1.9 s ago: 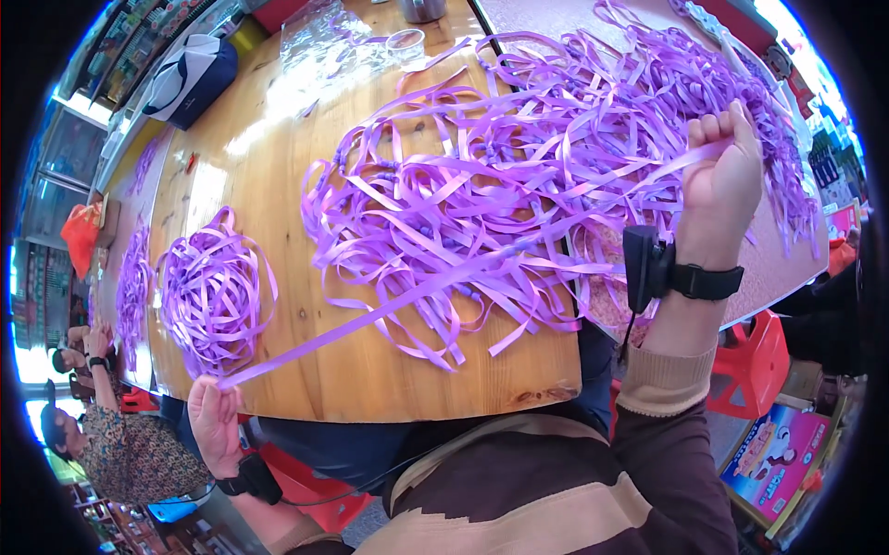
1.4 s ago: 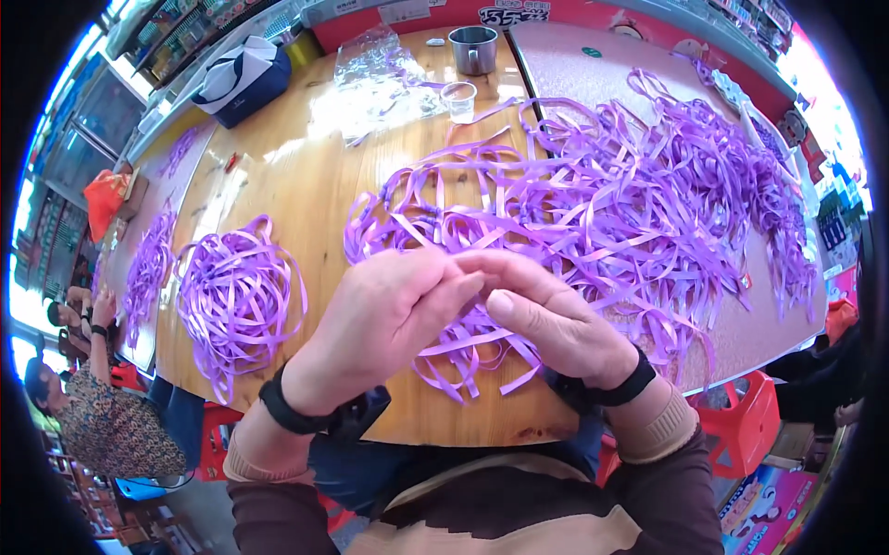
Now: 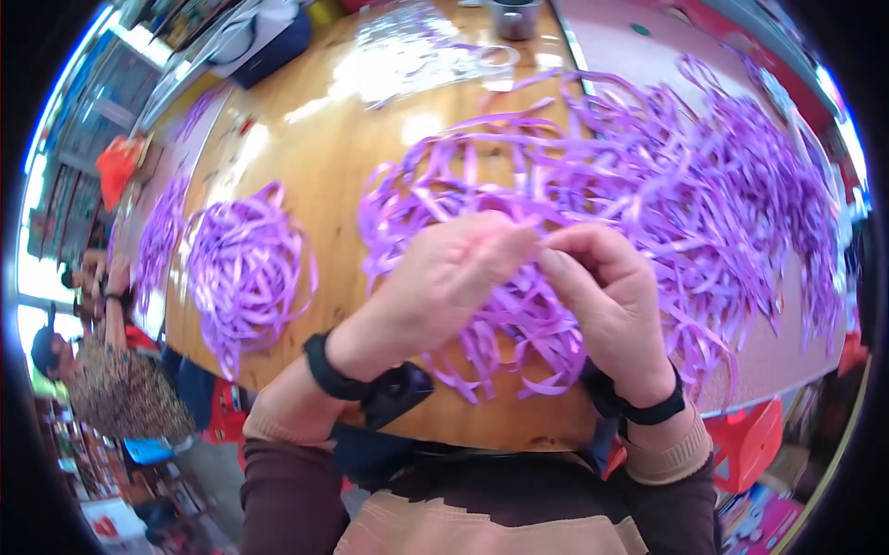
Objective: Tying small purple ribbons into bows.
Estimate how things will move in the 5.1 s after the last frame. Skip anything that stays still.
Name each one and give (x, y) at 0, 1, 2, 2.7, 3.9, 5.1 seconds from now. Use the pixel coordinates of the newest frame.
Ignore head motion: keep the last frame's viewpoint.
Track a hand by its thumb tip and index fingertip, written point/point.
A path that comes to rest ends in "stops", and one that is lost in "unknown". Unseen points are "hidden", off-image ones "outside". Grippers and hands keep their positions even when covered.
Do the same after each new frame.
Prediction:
purple ribbon with small clasp: (535, 253) (530, 295) (510, 287) (515, 288) (528, 294) (526, 290)
left hand: (519, 228)/(520, 257) (524, 273)/(512, 275) (480, 268)/(478, 287) (494, 251)/(506, 266) (513, 281)/(525, 272) (509, 296)/(519, 269)
right hand: (553, 255)/(546, 249) (541, 274)/(539, 269) (511, 291)/(511, 266) (533, 292)/(522, 271) (545, 286)/(547, 278) (545, 297)/(550, 296)

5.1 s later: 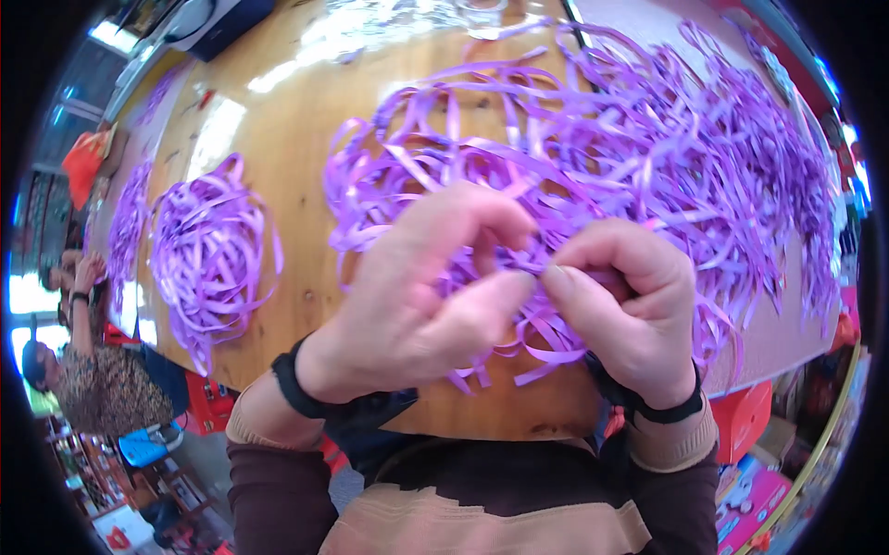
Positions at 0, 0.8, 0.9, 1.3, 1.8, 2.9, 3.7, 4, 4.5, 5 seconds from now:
purple ribbon with small clasp: (533, 271) (540, 490) (547, 510) outside (704, 511) (567, 435) (587, 424) (661, 432) (698, 423) (643, 382)
left hand: (512, 278)/(524, 243) (503, 517)/(477, 498) (504, 539)/(469, 522) outside (542, 517)/(559, 495) (519, 445)/(535, 444) (208, 358)/(211, 348) (185, 348)/(172, 333) (150, 284)/(163, 270) (182, 250)/(182, 259)
right hand: (558, 279)/(565, 279) (546, 493)/(546, 501) (547, 521)/(551, 523) outside unknown

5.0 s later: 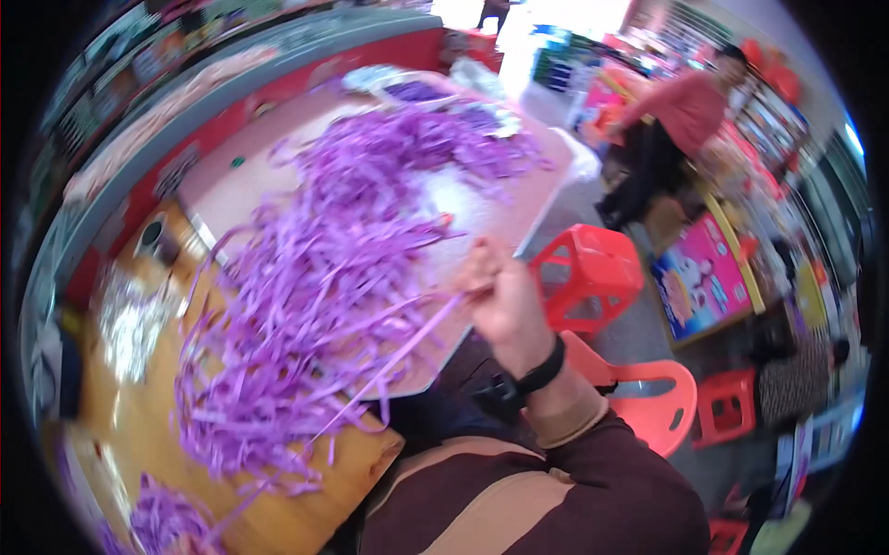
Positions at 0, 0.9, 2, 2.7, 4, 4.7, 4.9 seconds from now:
purple ribbon with small clasp: (358, 397) (279, 517) (298, 501) (301, 497) (296, 495) (309, 511) (314, 509)
left hand: (165, 534)/(169, 539) (226, 533)/(227, 524) (296, 511)/(289, 504) (304, 505)/(293, 496) (289, 500)/(285, 497) (316, 515)/(303, 505) (322, 514)/(312, 508)
right hand: (491, 236)/(486, 243) (311, 433)/(294, 417) (312, 498)/(302, 493) (313, 494)/(303, 489) (305, 504)/(297, 486) (300, 500)/(333, 520) (298, 494)/(339, 519)

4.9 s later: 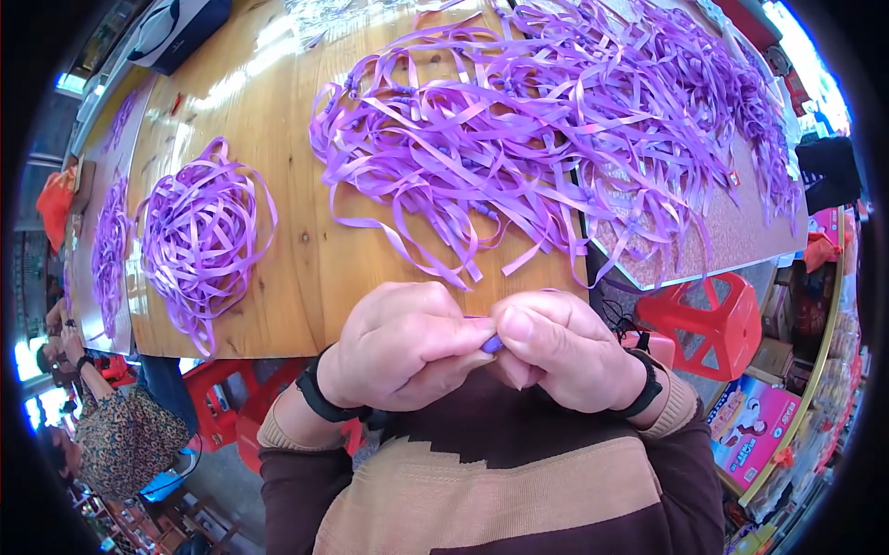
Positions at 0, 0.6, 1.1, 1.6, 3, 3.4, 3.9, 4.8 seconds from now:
purple ribbon with small clasp: (492, 343) (474, 305) hidden hidden hidden hidden hidden hidden
left hand: (483, 352)/(486, 337) (415, 308)/(412, 292) (174, 278)/(159, 264) (351, 276)/(353, 264) (349, 284)/(352, 273) (348, 281)/(349, 268) (352, 273)/(352, 264) (364, 276)/(363, 267)
right hand: (514, 313)/(515, 380) (546, 302)/(518, 285) (540, 443)/(504, 422) (703, 543)/(699, 520) (774, 402)/(779, 462) (747, 456)/(729, 516) (756, 477)/(714, 542) (730, 409)/(682, 450)

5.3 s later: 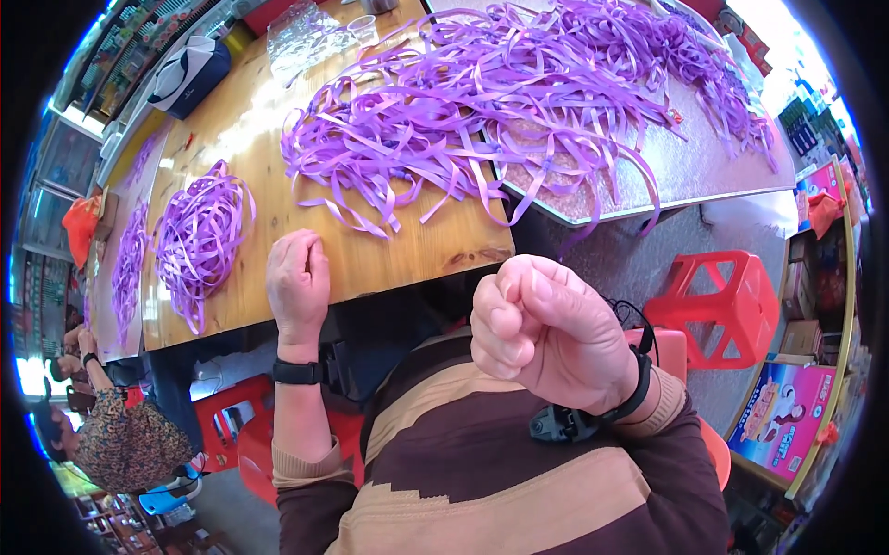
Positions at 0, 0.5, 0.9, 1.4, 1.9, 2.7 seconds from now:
right hand: (540, 274)/(515, 301) (527, 292)/(482, 297) (526, 288)/(487, 288) (571, 251)/(563, 273) (565, 225)/(567, 201) (621, 229)/(615, 232)

